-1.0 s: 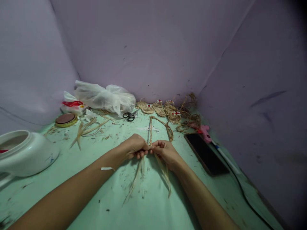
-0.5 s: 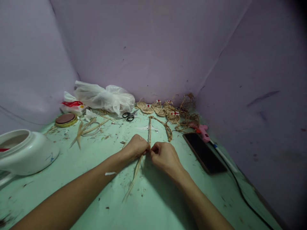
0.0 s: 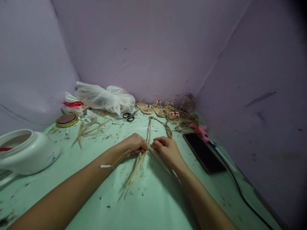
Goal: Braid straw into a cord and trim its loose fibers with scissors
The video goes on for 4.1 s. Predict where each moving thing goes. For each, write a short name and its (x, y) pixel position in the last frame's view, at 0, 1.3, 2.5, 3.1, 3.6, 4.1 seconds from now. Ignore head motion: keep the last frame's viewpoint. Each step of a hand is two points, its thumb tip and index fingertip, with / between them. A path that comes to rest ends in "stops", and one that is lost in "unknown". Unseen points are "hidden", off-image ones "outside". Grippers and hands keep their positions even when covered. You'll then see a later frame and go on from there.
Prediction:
right hand: (154, 142)/(151, 143) (148, 148)/(152, 152) (148, 150)/(147, 153) (150, 153)/(150, 153) stops

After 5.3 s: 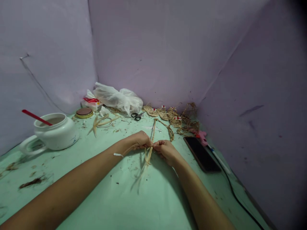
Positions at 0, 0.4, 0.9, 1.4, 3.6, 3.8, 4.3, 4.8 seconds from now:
flat straw strip: (93, 128) (93, 128) hidden hidden hidden (141, 148) (153, 165) (154, 172)
left hand: (151, 146)/(149, 146) (147, 146)/(147, 147) (120, 118)/(120, 118) (105, 114)/(102, 112) unknown

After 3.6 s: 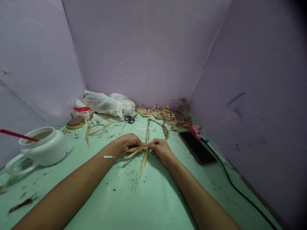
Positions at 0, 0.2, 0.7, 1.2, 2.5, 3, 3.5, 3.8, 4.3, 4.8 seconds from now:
flat straw strip: hidden (135, 151) (149, 166) (150, 173) hidden hidden hidden hidden hidden hidden
right hand: (148, 146)/(151, 147) (148, 147)/(151, 147) (147, 145)/(150, 145) (149, 147)/(153, 149) (148, 153)/(146, 155) (150, 144)/(148, 146) unknown

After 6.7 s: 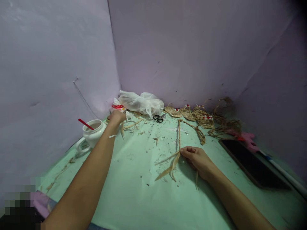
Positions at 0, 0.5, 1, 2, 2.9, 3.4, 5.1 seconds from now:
flat straw strip: (122, 129) (123, 125) (158, 112) (154, 149) (163, 165) (167, 171) hidden

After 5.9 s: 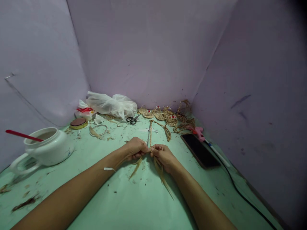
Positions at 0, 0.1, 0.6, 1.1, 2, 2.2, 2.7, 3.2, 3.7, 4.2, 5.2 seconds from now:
left hand: (149, 151)/(146, 151) (149, 152)/(147, 152) (149, 152)/(146, 151) (149, 154)/(147, 152) (147, 153)/(147, 153) (144, 154)/(145, 156) (151, 164)/(151, 162) (148, 155)/(146, 157) (149, 157)/(145, 155) (148, 155)/(145, 155) (103, 120)/(104, 121)
right hand: (149, 150)/(151, 154) (149, 150)/(150, 153) (149, 151)/(151, 155) (154, 153)/(156, 157) (148, 151)/(148, 154) (148, 153)/(151, 156) (150, 154)/(150, 153) (147, 154)/(149, 155) (151, 160)/(149, 164) (150, 150)/(150, 153) (147, 153)/(149, 157)

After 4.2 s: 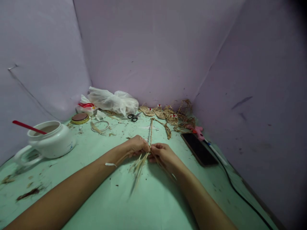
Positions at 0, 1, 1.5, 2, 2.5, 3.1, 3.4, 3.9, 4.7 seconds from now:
braided straw cord: (150, 148) (150, 148) (149, 148) (150, 140) (150, 146) stops
left hand: (149, 151)/(146, 151) (105, 116)/(106, 116) (147, 151)/(146, 153) (150, 160)/(151, 162) (152, 153)/(150, 156) (149, 155)/(148, 154) (149, 156)/(147, 156) (148, 154)/(148, 156) (149, 147)/(147, 151)
right hand: (151, 146)/(151, 149) (148, 149)/(150, 153) (148, 149)/(151, 152) (150, 152)/(151, 152) (146, 151)/(149, 155) (154, 157)/(152, 159) (150, 161)/(148, 165) (148, 153)/(152, 157) (150, 154)/(152, 156)

